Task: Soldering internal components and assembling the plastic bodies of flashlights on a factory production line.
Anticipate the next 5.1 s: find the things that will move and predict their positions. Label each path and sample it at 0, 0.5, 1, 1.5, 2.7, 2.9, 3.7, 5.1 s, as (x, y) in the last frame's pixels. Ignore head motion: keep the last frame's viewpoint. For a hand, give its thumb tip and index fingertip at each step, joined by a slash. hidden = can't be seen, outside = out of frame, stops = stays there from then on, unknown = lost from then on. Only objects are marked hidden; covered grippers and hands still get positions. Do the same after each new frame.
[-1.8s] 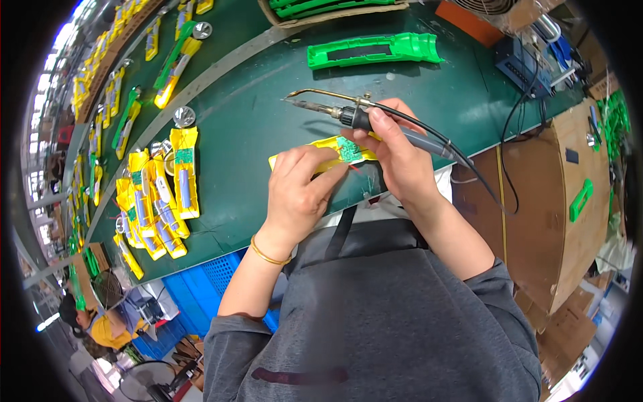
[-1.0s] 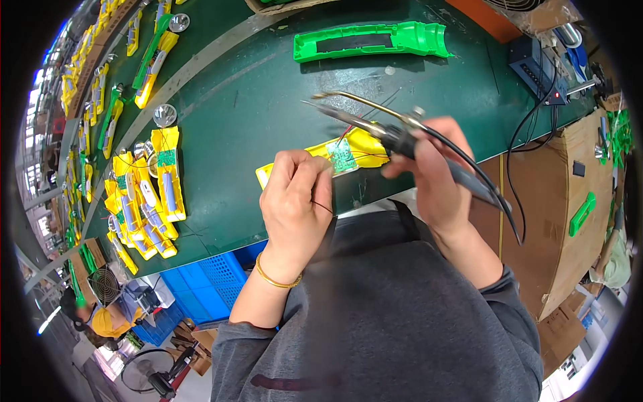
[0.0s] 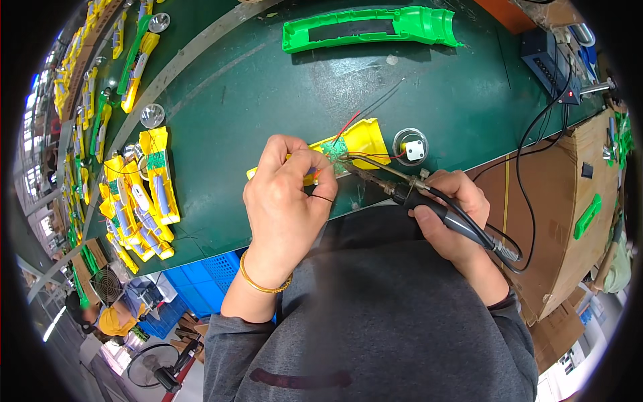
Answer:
soldering iron with solder feed tube: (417, 200) (441, 179) (433, 147) (445, 160) (463, 168) (475, 157) (520, 143) (430, 120)
yellow flashlight body with battery and circuit board: (321, 156) (323, 155) (324, 160) (325, 156) (322, 156) (325, 152) (352, 178) (352, 178)
green flashlight shell with solar panel: hidden hidden hidden hidden hidden hidden (316, 114) (359, 133)
left hand: (323, 171)/(320, 169) (321, 170)/(319, 170) (300, 221)/(297, 212) (323, 174)/(326, 169) (334, 166)/(333, 165) (337, 167)/(334, 167) (295, 137)/(295, 133) (309, 145)/(309, 148)
right hand: (416, 208)/(429, 195) (455, 187)/(452, 172) (449, 150)/(442, 138) (458, 167)/(454, 151) (471, 176)/(471, 159) (492, 158)/(481, 147) (538, 145)/(525, 134) (435, 117)/(436, 113)

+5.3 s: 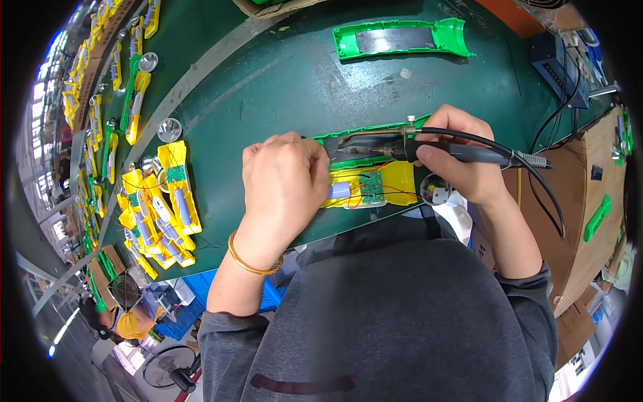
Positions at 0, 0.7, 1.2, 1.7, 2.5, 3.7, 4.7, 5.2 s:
soldering iron with solder feed tube: (417, 151) (413, 150) (460, 130) (475, 139) (507, 131) (486, 137) (492, 136) (450, 89)
left hand: (319, 160)/(316, 166) (322, 157)/(320, 162) (324, 156)/(320, 159) (313, 140)/(308, 135) (392, 152)/(396, 148) (396, 149)/(396, 151) (400, 147)/(404, 149) (384, 133)/(384, 135)
right hand: (421, 151)/(425, 141) (415, 155)/(425, 146) (473, 131)/(464, 125) (491, 139)/(480, 132) (528, 133)/(512, 123) (492, 143)/(497, 132) (498, 148)/(505, 135) (460, 89)/(446, 95)

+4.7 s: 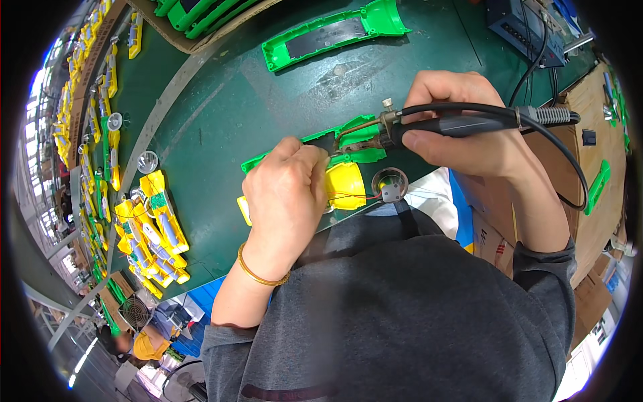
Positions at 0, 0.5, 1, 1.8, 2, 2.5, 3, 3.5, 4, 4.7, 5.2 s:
soldering iron with solder feed tube: (402, 133) (350, 92) (397, 95) (425, 81) (418, 81) (458, 79) (458, 86) (449, 97) (446, 91) (447, 90) (334, 131)
yellow flashlight body with battery and circuit board: (332, 191) (332, 191) (332, 191) (332, 191) (332, 191) (239, 126) (130, 86) stops
green flashlight shell with solar panel: (321, 145) (321, 145) (321, 145) (321, 145) (294, 132) (209, 103) (124, 66) (120, 73) stops
yellow flashlight body with battery and circuit board: hidden hidden hidden hidden hidden (128, 26) (128, 26) outside (119, 12) (196, 175) (291, 159)
yellow flashlight body with battery and circuit board: hidden hidden hidden hidden hidden outside outside outside (134, 11) (169, 163) (169, 163)
left hand: (315, 161)/(319, 162) (300, 150)/(302, 151) (304, 140)/(307, 140) (250, 124)/(245, 110) (263, 143)/(255, 125) (207, 155)/(185, 131) (134, 59)/(118, 65) (145, 3)/(135, 14) (134, 18)/(130, 23) (225, 195)/(185, 186) (233, 176)/(206, 148)
right hand: (411, 145)/(420, 127) (358, 90)/(351, 98) (395, 101)/(393, 97) (449, 82)/(432, 80) (440, 82)/(427, 80) (474, 80)/(464, 74) (474, 90)/(468, 84) (463, 103)/(458, 98) (461, 97)/(458, 91) (468, 95)/(455, 87) (346, 132)/(345, 125)

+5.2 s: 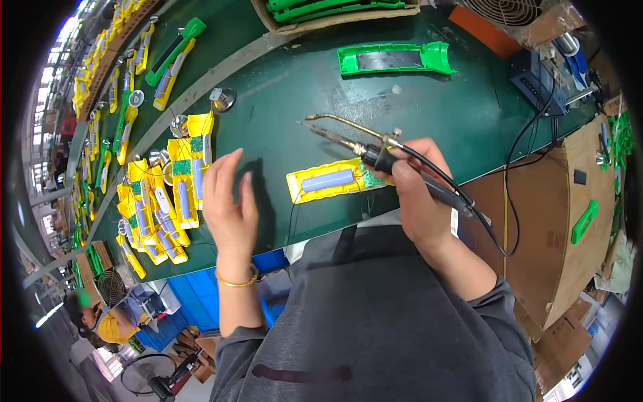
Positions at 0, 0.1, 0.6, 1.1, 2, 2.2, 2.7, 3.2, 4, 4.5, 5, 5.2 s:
soldering iron with solder feed tube: (385, 161) (385, 153) (378, 148) (440, 200) (449, 203) (409, 161) (431, 213) (447, 199) (394, 143) (399, 144) (464, 182) (453, 192)
yellow flashlight body with battery and circuit board: (344, 179) (344, 179) (349, 174) (353, 171) (354, 172) (363, 171) (356, 170) (358, 171) (365, 174) (364, 172) stops
left hand: (272, 187)/(251, 153) (279, 201)/(274, 163) (361, 195)/(362, 186) (352, 187)/(354, 182) (349, 186)/(352, 182) (349, 185)/(352, 181) (351, 185)/(353, 182) (354, 186)/(356, 186) (330, 224)/(323, 219) (357, 198)/(366, 184) (357, 187)/(358, 181) (357, 185)/(356, 182)
right hand: (396, 164)/(394, 158) (397, 155)/(394, 150) (393, 151)/(388, 143) (448, 207)/(451, 197) (461, 204)/(458, 194) (423, 167)/(421, 156) (433, 223)/(441, 210) (453, 210)/(454, 192) (408, 147)/(398, 140) (414, 148)/(405, 143) (469, 189)/(474, 178) (460, 203)/(465, 189)

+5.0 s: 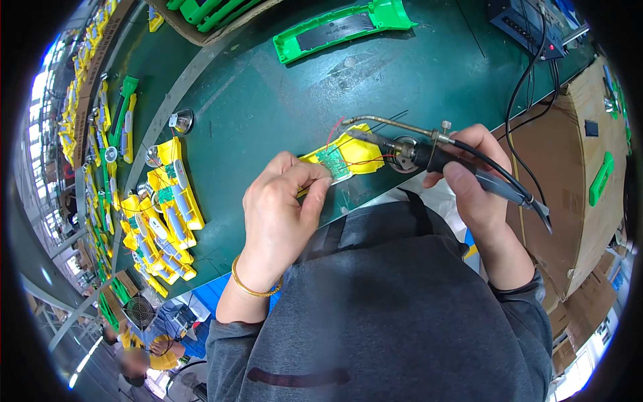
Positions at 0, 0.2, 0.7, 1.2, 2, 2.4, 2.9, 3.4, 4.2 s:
soldering iron with solder feed tube: (434, 159) (426, 171) (415, 179) (447, 163) (501, 135) (496, 108) (384, 59) (332, 61) (372, 132)
green flashlight shell with solar panel: (342, 29) (342, 29) (342, 29) (342, 29) (311, 99) (299, 123) (299, 123) (304, 119) (345, 134)
yellow flashlight body with battery and circuit board: (318, 165) (317, 165) (319, 164) (318, 164) (347, 183) stops
left hand: (318, 181)/(318, 175) (318, 180)/(316, 177) (321, 178)/(317, 178) (321, 177)/(318, 175) (277, 136)/(280, 130) (388, 128)/(389, 116) (284, 145)/(277, 129) (273, 146)/(270, 137) (292, 170)/(292, 170)
right hand: (441, 167)/(447, 151) (435, 183)/(441, 165) (426, 193)/(437, 172) (457, 168)/(458, 151) (519, 136)/(507, 128) (519, 115)/(502, 103) (405, 49)/(395, 55) (349, 49)/(345, 59) (379, 135)/(386, 124)

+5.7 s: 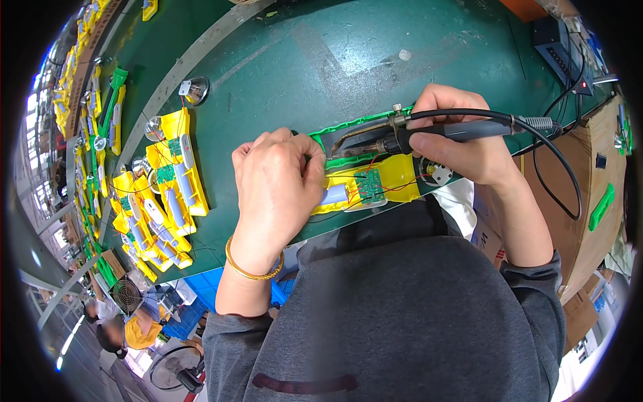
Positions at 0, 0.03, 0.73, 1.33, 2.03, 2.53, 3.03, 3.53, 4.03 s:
soldering iron with solder feed tube: (407, 140) (407, 139) (479, 121) (461, 111) (477, 128) (473, 117) (475, 118) (477, 113) (483, 112)
left hand: (314, 156)/(310, 163) (314, 155)/(310, 162) (276, 149)/(276, 137) (385, 145)/(383, 138) (384, 134)/(381, 137) (384, 134)/(381, 132) (389, 131)/(385, 132) (388, 129)/(385, 126) (395, 126)/(388, 129)
right hand: (413, 143)/(421, 131) (413, 142)/(420, 131) (502, 121)/(486, 115) (481, 110)/(467, 106) (486, 135)/(493, 122) (480, 125)/(487, 114) (484, 125)/(490, 113) (487, 123)/(494, 112) (492, 120)/(497, 108)

